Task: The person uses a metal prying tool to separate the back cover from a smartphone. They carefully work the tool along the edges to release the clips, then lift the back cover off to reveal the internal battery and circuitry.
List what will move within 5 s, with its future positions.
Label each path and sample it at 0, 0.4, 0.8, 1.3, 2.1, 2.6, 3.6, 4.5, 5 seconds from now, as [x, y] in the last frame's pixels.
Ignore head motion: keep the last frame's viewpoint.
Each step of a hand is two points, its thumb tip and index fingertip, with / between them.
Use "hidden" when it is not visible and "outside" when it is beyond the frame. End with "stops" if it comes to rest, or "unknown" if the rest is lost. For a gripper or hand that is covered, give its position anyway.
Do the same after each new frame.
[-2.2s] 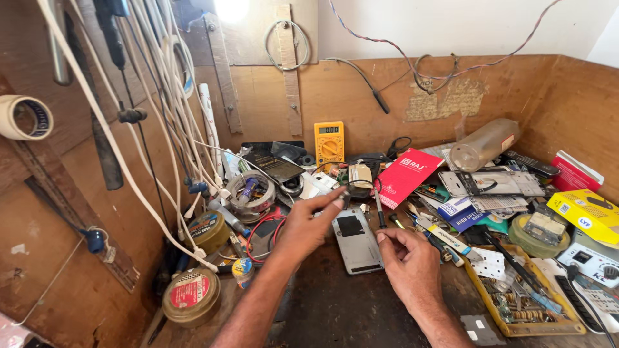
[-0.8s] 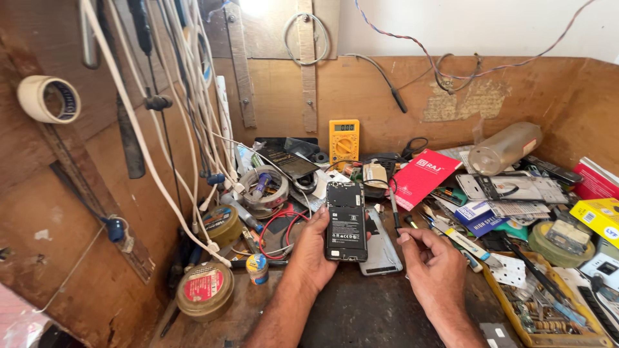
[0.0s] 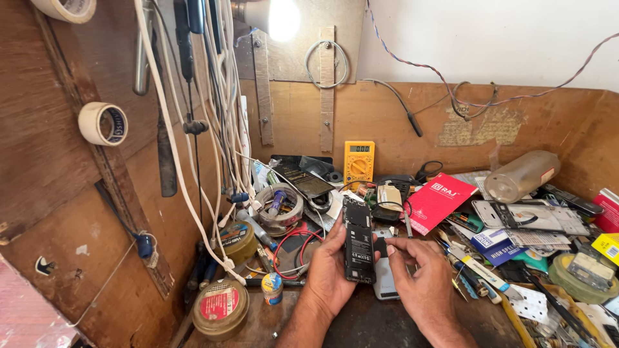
black smartphone with exposed battery: [359, 241] [363, 243] [364, 242] [364, 243] [366, 240] [358, 236] [374, 242] [344, 234] [350, 234]
left hand: [341, 227]/[349, 210] [358, 233]/[354, 206] [363, 238]/[356, 206] [364, 238]/[358, 208] [366, 238]/[360, 207] [351, 228]/[347, 204] [379, 243]/[366, 213] [329, 224]/[336, 209] [337, 223]/[343, 211]
right hand: [390, 250]/[390, 240] [385, 247]/[380, 227] [373, 210]/[369, 211] [365, 206]/[364, 212] [368, 202]/[363, 213] [391, 239]/[393, 245] [409, 240]/[410, 231] [423, 238]/[423, 234] [418, 243]/[415, 236]

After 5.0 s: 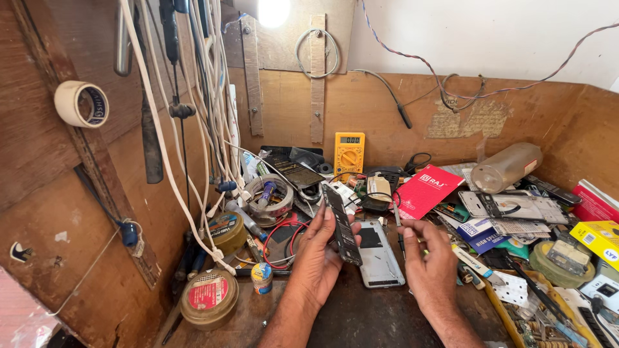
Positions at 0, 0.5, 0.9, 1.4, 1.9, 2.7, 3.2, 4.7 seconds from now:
black smartphone with exposed battery: [341, 223] [339, 224] [342, 229] [345, 230] [348, 231] [347, 231] [347, 234] [350, 236]
left hand: [328, 212]/[334, 201] [327, 214]/[330, 201] [333, 216]/[334, 202] [331, 218]/[339, 204] [342, 220]/[342, 203] [330, 218]/[342, 203] [325, 217]/[348, 208] [328, 216]/[354, 212]
right hand: [408, 233]/[406, 226] [395, 243]/[392, 228] [392, 246]/[389, 229] [400, 237]/[402, 223] [396, 237]/[400, 224] [392, 239]/[397, 224] [390, 238]/[393, 225] [386, 240]/[388, 229]

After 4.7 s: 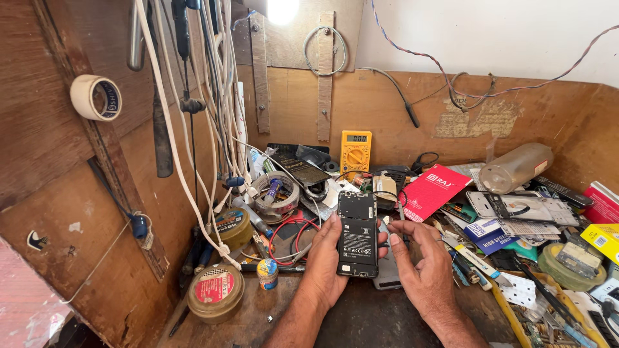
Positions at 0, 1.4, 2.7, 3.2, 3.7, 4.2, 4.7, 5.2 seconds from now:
right hand: [394, 238]/[396, 227] [361, 274]/[385, 226] [362, 272]/[385, 228] stops

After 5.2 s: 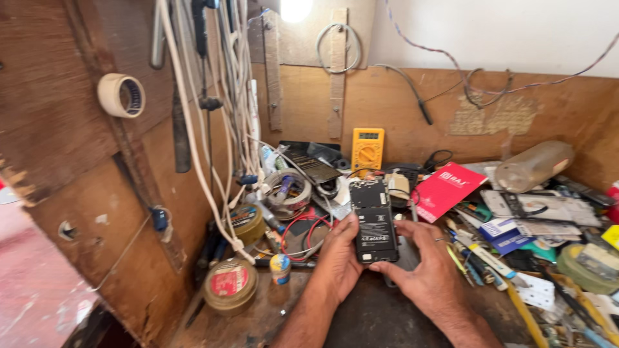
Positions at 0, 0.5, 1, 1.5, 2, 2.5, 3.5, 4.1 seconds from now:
black smartphone with exposed battery: [373, 221] [374, 223] [377, 223] [375, 224] [374, 226] [377, 227] [386, 225] [394, 222]
left hand: [355, 217]/[371, 210] [376, 233]/[377, 213] [379, 241]/[377, 213] [378, 241]/[376, 214] [370, 231]/[373, 219] [353, 216]/[375, 222] [367, 220]/[387, 215] [347, 184]/[362, 203]
right hand: [375, 268]/[398, 225] [377, 268]/[402, 226] [379, 269]/[401, 226] [377, 270]/[400, 222] [378, 265]/[400, 227] [390, 248]/[393, 229] [385, 249]/[405, 217] [387, 251]/[410, 215]

